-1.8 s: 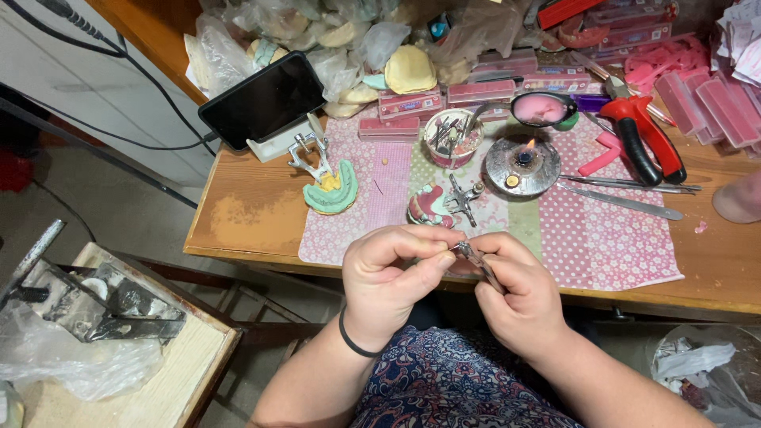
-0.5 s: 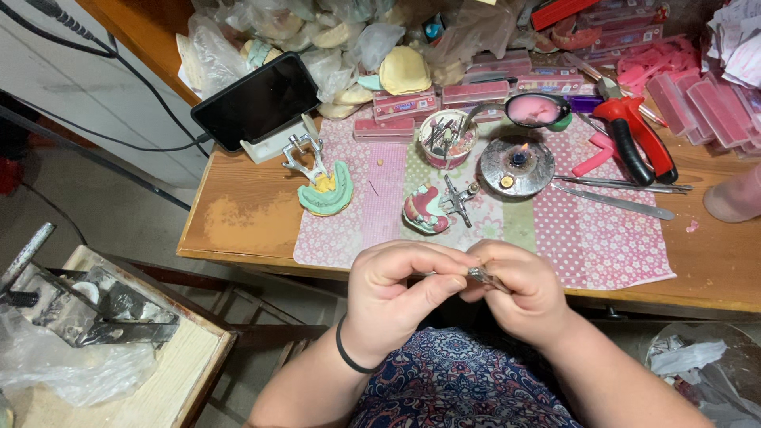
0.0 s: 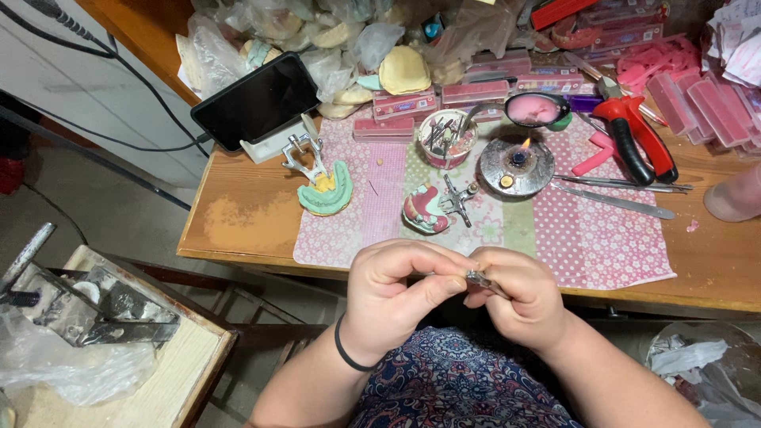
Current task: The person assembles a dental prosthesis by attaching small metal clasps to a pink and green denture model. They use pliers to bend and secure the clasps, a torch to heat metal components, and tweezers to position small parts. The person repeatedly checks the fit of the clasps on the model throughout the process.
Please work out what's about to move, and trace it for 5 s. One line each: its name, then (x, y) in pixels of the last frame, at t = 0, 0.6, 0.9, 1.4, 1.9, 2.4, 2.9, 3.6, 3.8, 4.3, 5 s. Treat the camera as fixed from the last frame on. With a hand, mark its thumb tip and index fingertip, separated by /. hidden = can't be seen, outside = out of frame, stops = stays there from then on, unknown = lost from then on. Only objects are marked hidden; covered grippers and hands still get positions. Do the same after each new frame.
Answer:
steel wire-bending pliers: (492, 287) (490, 279) (491, 283) (511, 228) (509, 258) (505, 216) (478, 255) (470, 254) (469, 254) (470, 253) (470, 244)
small metal wire clasp: (465, 277) (466, 268) (464, 271) (460, 250) (466, 253) (466, 246) (440, 228) (438, 225) (437, 224) (434, 223) (434, 216)
left hand: (465, 281)/(462, 277) (464, 273)/(462, 271) (471, 276)/(466, 275) (453, 259)/(462, 253) (462, 262)/(462, 258) (462, 251)/(466, 249) (434, 235)/(425, 238) (435, 236)/(427, 237) (435, 235)/(426, 236) (434, 236)/(425, 237) (435, 226)/(428, 222)
right hand: (487, 278)/(474, 306) (483, 266)/(473, 284) (486, 271)/(478, 301) (473, 258)/(468, 245) (466, 258)/(474, 254) (473, 250)/(473, 247) (486, 302)/(437, 257) (485, 292)/(445, 266) (486, 290)/(446, 266) (487, 285)/(452, 272) (488, 271)/(460, 276)

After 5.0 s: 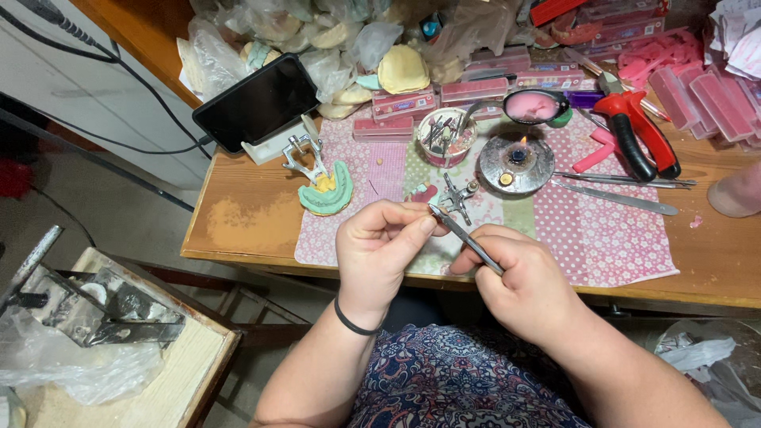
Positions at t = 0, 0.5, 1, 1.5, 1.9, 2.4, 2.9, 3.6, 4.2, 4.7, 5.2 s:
steel wire-bending pliers: (467, 240) (472, 241) (466, 242) (469, 244) (476, 257) (495, 281) (494, 266) (634, 234) stops
small metal wire clasp: (432, 213) (440, 218) (436, 216) (435, 216) (435, 230) (453, 261) (445, 247) (466, 229) (472, 222) (470, 224) (474, 217)
left hand: (433, 223)/(426, 219) (446, 235)/(437, 213) (437, 226)/(434, 214) (435, 225)/(437, 209) (438, 239)/(443, 225) (458, 271)/(456, 257) (442, 255)/(444, 247) (461, 241)/(459, 231) (470, 233)/(477, 222) (465, 233)/(467, 219) (465, 221)/(470, 219)
right hand: (486, 267)/(459, 272) (488, 266)/(463, 271) (484, 266)/(461, 272) (485, 266)/(465, 275) (489, 282)/(470, 296) (490, 308)/(491, 330) (502, 288)/(484, 303) (506, 249)/(512, 241) (474, 228)/(480, 219) (479, 224)/(475, 225) (490, 221)/(484, 201)

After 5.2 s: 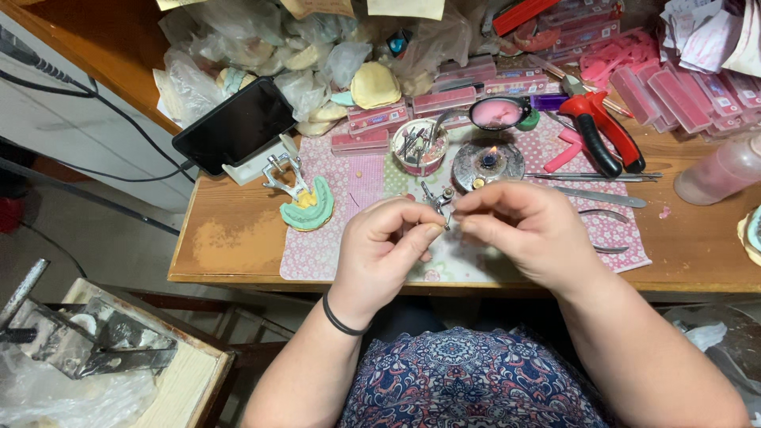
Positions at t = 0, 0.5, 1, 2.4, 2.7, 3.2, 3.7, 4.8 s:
steel wire-bending pliers: (594, 232) (594, 232) (594, 232) (480, 237) (470, 237) (474, 238) (472, 239) (570, 227)
small metal wire clasp: (448, 222) (446, 222) (448, 216) (436, 203) (444, 211) (443, 215) (435, 217) (446, 203)
left hand: (438, 226)/(443, 224) (437, 226)/(444, 223) (440, 231)/(447, 219) (432, 209)/(428, 206) (440, 216)/(437, 215) (442, 220)/(440, 219) (436, 226)/(436, 226) (441, 208)/(443, 209)
right hand: (464, 225)/(458, 206) (456, 215)/(444, 210) (453, 207)/(449, 218) (472, 278)/(445, 249) (477, 288)/(434, 249) (488, 280)/(456, 276) (494, 266)/(470, 274) (472, 228)/(475, 215)

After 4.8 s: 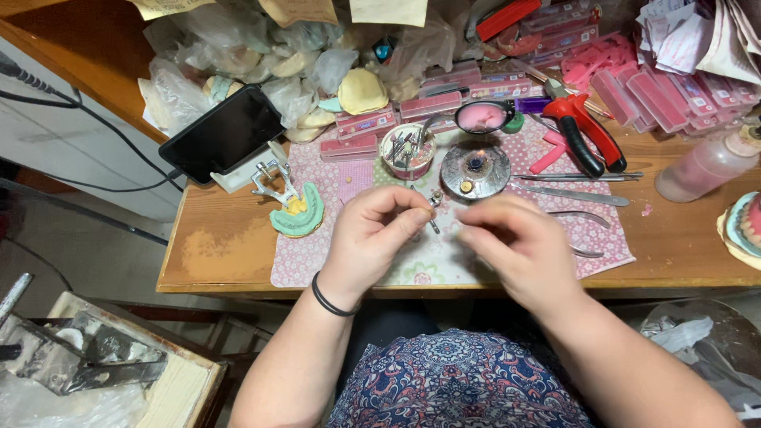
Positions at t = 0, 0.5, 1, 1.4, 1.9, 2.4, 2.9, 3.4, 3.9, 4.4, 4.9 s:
small metal wire clasp: (434, 208) (419, 205) (416, 220) (415, 222) (410, 232) (406, 231) (405, 233) (409, 233) stops
left hand: (429, 213)/(431, 214) (421, 206)/(422, 206) (410, 216)/(416, 214) (407, 218)/(410, 219) (393, 252)/(391, 211) (399, 241)/(397, 215) (398, 239)/(397, 209) stops
right hand: (460, 232)/(463, 219) (427, 205)/(424, 201) (422, 223)/(440, 200) (426, 221)/(422, 215) (420, 238)/(416, 237) (416, 231)/(412, 233) (415, 232)/(413, 231) (418, 233)/(412, 231) (419, 232)/(413, 232) (423, 228)/(416, 229) (418, 241)/(412, 233)

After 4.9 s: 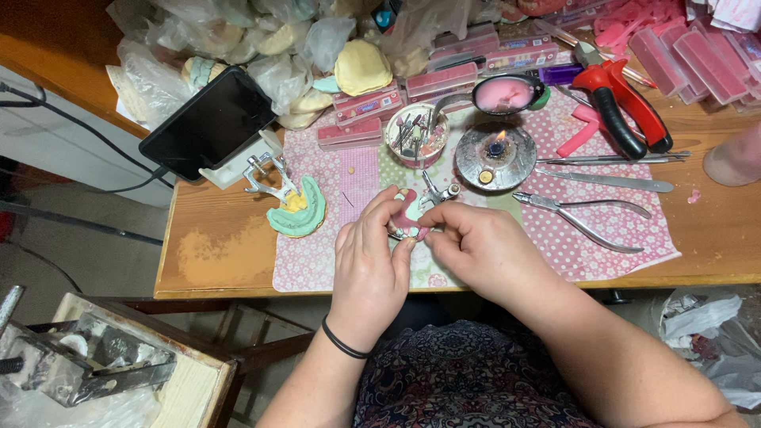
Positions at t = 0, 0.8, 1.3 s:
left hand: (412, 238)/(401, 204) (431, 253)/(420, 215) (470, 269)/(470, 273)
right hand: (432, 239)/(424, 230) (471, 237)/(477, 239) (513, 266)/(515, 270)

